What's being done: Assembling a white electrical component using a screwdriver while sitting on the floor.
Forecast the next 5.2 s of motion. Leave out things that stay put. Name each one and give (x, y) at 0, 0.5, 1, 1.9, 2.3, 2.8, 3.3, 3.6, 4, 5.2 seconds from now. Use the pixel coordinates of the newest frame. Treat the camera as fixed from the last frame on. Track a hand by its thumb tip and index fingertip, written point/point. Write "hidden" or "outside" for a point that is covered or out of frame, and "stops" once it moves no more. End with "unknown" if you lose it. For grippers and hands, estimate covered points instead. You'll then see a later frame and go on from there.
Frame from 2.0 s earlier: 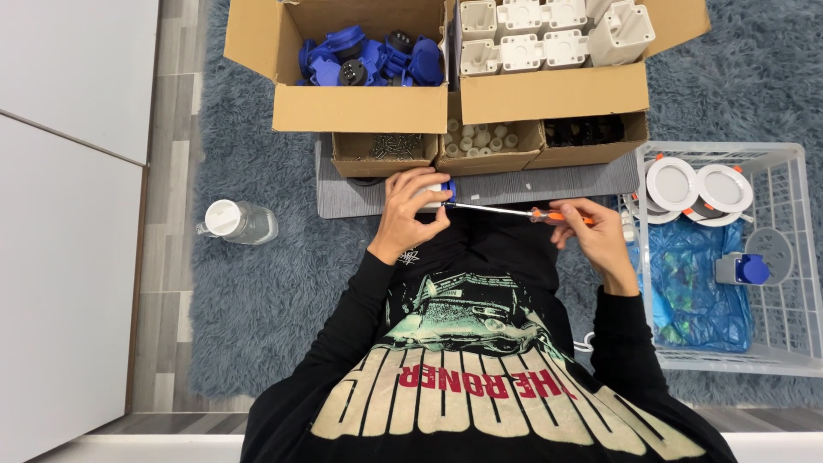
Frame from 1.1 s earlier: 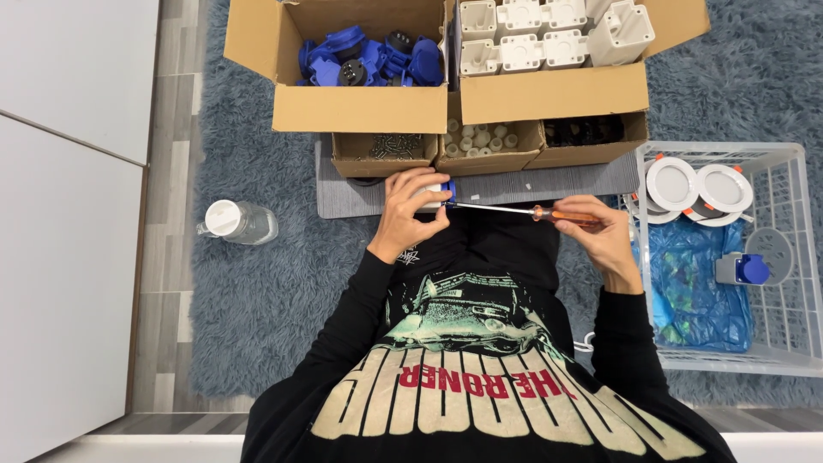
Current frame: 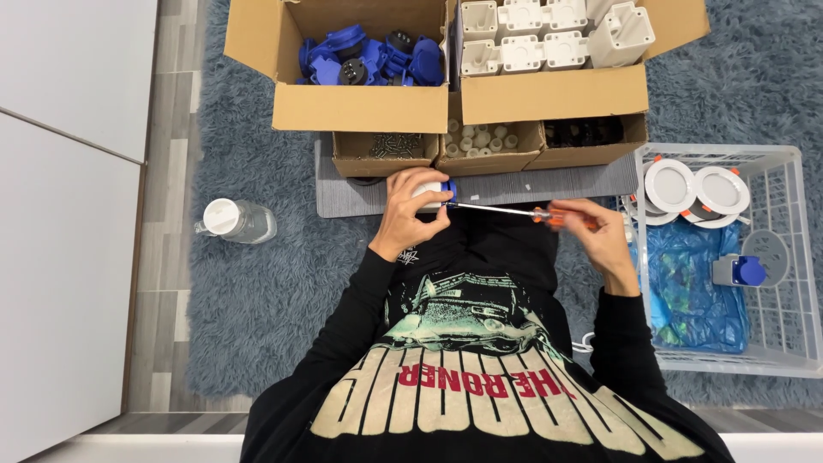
orange-handled screwdriver: (539, 215) (547, 214) (551, 212) (548, 198) (545, 207) (540, 211) (537, 212) (536, 215) stops
left hand: (446, 208)/(453, 198) (451, 202)/(455, 191) (414, 173)/(419, 171) (445, 208)/(444, 171) (446, 216)/(452, 196) (452, 210)/(450, 202) (451, 209)/(456, 199) (451, 210)/(456, 201) (447, 213)/(456, 203) (444, 213)/(455, 204)
right hand: (556, 218)/(551, 204) (570, 219)/(571, 209) (580, 216)/(578, 206) (591, 209)/(584, 194) (596, 205)/(589, 197) (588, 207)/(581, 200) (565, 215)/(566, 200) (563, 216)/(554, 201) (557, 221)/(564, 202) (556, 222)/(553, 209)

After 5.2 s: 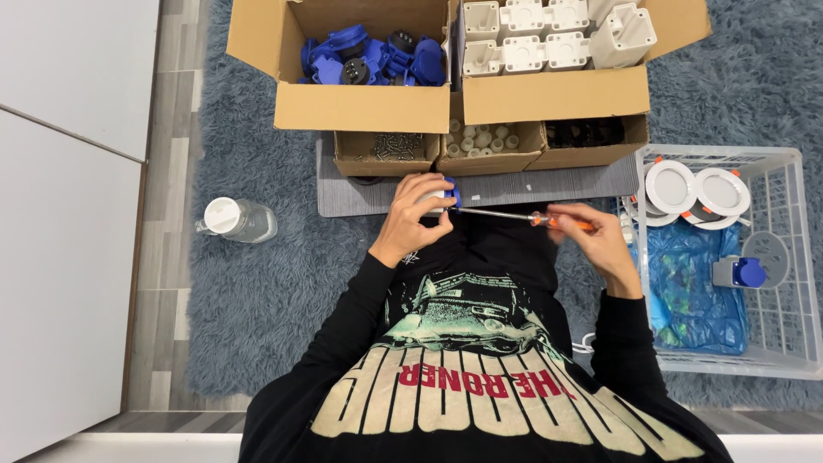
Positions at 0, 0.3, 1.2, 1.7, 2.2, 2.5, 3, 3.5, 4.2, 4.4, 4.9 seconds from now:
orange-handled screwdriver: (535, 219) (540, 219) (497, 255) (469, 274) (468, 273) (471, 272) (474, 281) (470, 269) stops
blue socket cover with black insert: (454, 197) (452, 195) (447, 194) (447, 194) (443, 202) (440, 203) (422, 197) (452, 239) (466, 242) (432, 230) (428, 232)
thin black gasket: hidden hidden hidden hidden hidden hidden hidden hidden (502, 247) (623, 203) (605, 145)
left hand: (445, 212)/(456, 203) (449, 209)/(455, 204) (383, 159)/(384, 158) (428, 197)/(425, 191) (426, 223)/(450, 207) (435, 227)/(454, 201) (430, 221)/(439, 195) (463, 260)/(459, 240) (481, 264)/(467, 245) (454, 246)/(430, 230) (444, 252)/(422, 226)
right hand: (557, 222)/(554, 209) (568, 221)/(561, 212) (523, 253)/(514, 245) (486, 281)/(479, 268) (481, 283)/(476, 269) (485, 280)/(481, 268) (492, 291)/(490, 277) (485, 256)/(480, 241) (514, 227)/(508, 223) (609, 172)/(601, 170) (600, 181)/(609, 164)

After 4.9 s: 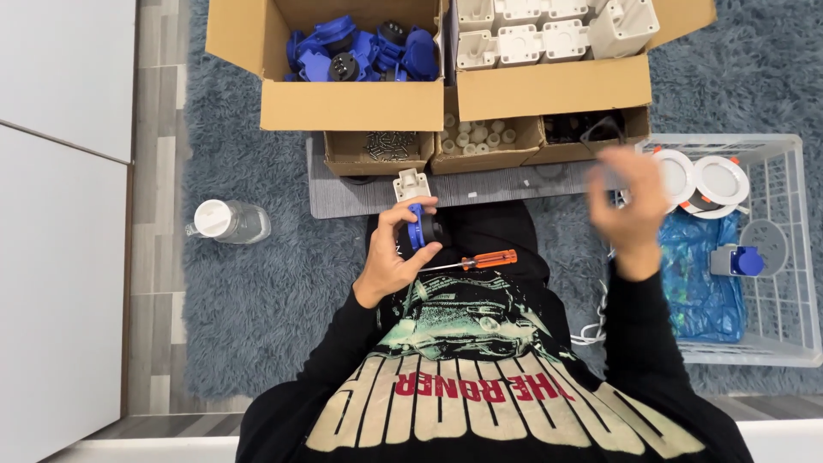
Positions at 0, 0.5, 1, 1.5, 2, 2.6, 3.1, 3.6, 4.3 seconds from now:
orange-handled screwdriver: (463, 264) (463, 264) (463, 264) (463, 264) (463, 264) (461, 264) (507, 273) (511, 255) (510, 260)
blue socket cover with black insert: (420, 228) (421, 226) (445, 231) (435, 238) (430, 240) (423, 230) (384, 226) (415, 239) (413, 243)
thin black gasket: (602, 134) (612, 163) (620, 188) (627, 210) hidden hidden hidden hidden hidden
left hand: (438, 247)/(415, 220) (433, 245)/(412, 219) (441, 252)/(431, 225) (438, 252)/(430, 225) (434, 251)/(426, 226) (397, 225)/(421, 215) (370, 220)/(380, 211) (419, 231)/(423, 227) (424, 228)/(424, 232)
right hand: (596, 170)/(606, 154) (571, 198)/(575, 192) (536, 238)/(540, 221) (619, 206)/(629, 194) (614, 129)/(615, 100) (477, 270)/(476, 255) (520, 283)/(515, 267) (518, 268)/(519, 255) (523, 270)/(522, 260)

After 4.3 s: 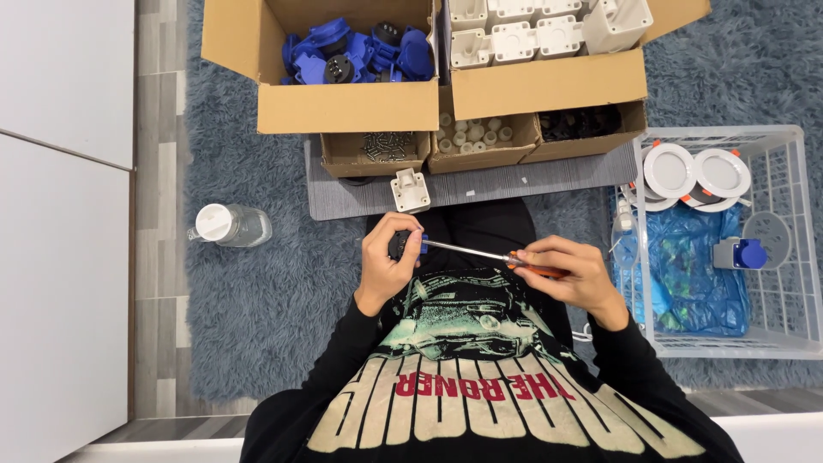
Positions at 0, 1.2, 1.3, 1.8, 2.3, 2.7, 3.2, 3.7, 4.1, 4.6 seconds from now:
orange-handled screwdriver: (507, 258) (491, 266) (490, 264) (492, 263) (494, 263) (492, 263) (483, 269) stops
blue socket cover with black insert: (406, 244) (398, 243) (396, 242) (399, 239) stops
right hand: (520, 268)/(519, 259) (508, 267)/(499, 268) (498, 278)/(498, 261) (502, 272)/(499, 259) (504, 273)/(502, 261) (500, 276)/(500, 261) (492, 283)/(486, 271) (495, 279)/(492, 264) stops

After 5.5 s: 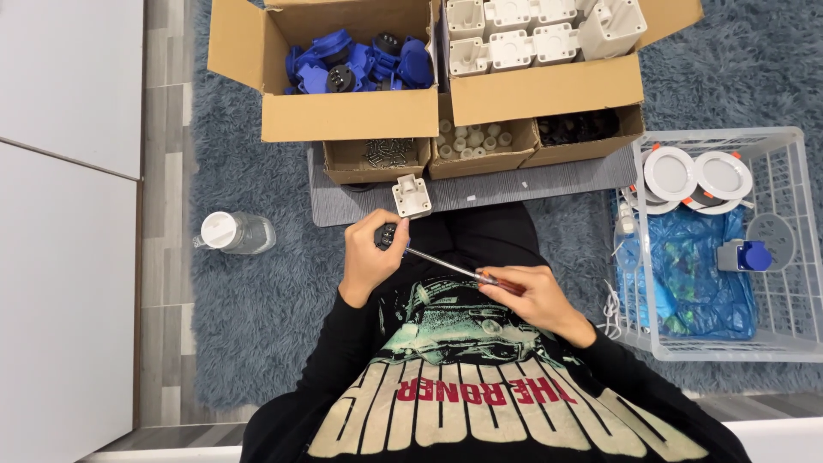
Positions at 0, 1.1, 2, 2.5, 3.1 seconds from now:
blue socket cover with black insert: (388, 235) (381, 234) (402, 241) (448, 255) (455, 264)
left hand: (407, 219)/(405, 233) (394, 219)/(393, 224) (427, 243)/(419, 221) (433, 237)/(462, 231) (431, 237)/(459, 263)
right hand: (486, 289)/(483, 275) (491, 277)/(484, 263) (477, 277)/(474, 262) (437, 273)/(439, 230) (464, 279)/(446, 249)

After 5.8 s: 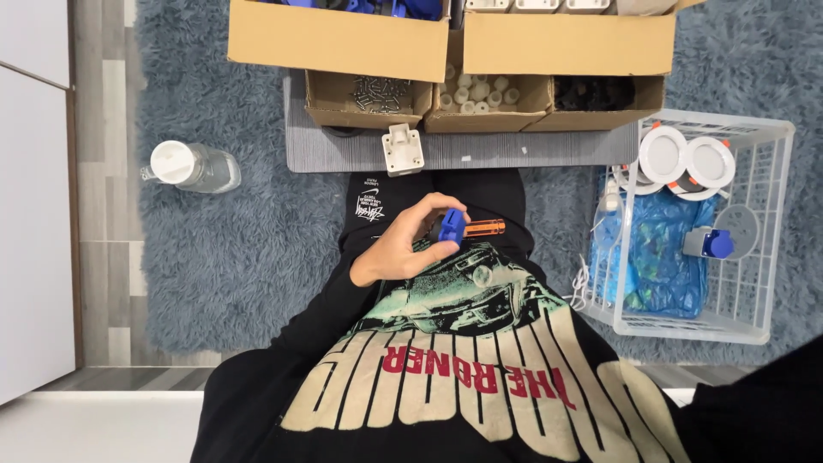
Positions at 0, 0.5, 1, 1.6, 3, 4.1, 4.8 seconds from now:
orange-handled screwdriver: (460, 230) (460, 230) (460, 230) (453, 235) (433, 226) (464, 234) (464, 234)
white socket housing: (403, 150) (403, 150) (403, 150) (403, 150) (403, 150) (419, 164) (455, 182)
blue socket cover with black insert: (451, 228) (443, 222) (441, 225) (430, 221) hidden hidden hidden
left hand: (457, 246)/(465, 207) (454, 243)/(458, 206) (448, 239)/(452, 204) (429, 227)/(452, 196) (397, 127)/(398, 108) (437, 182)/(413, 130) (456, 204)/(447, 150)

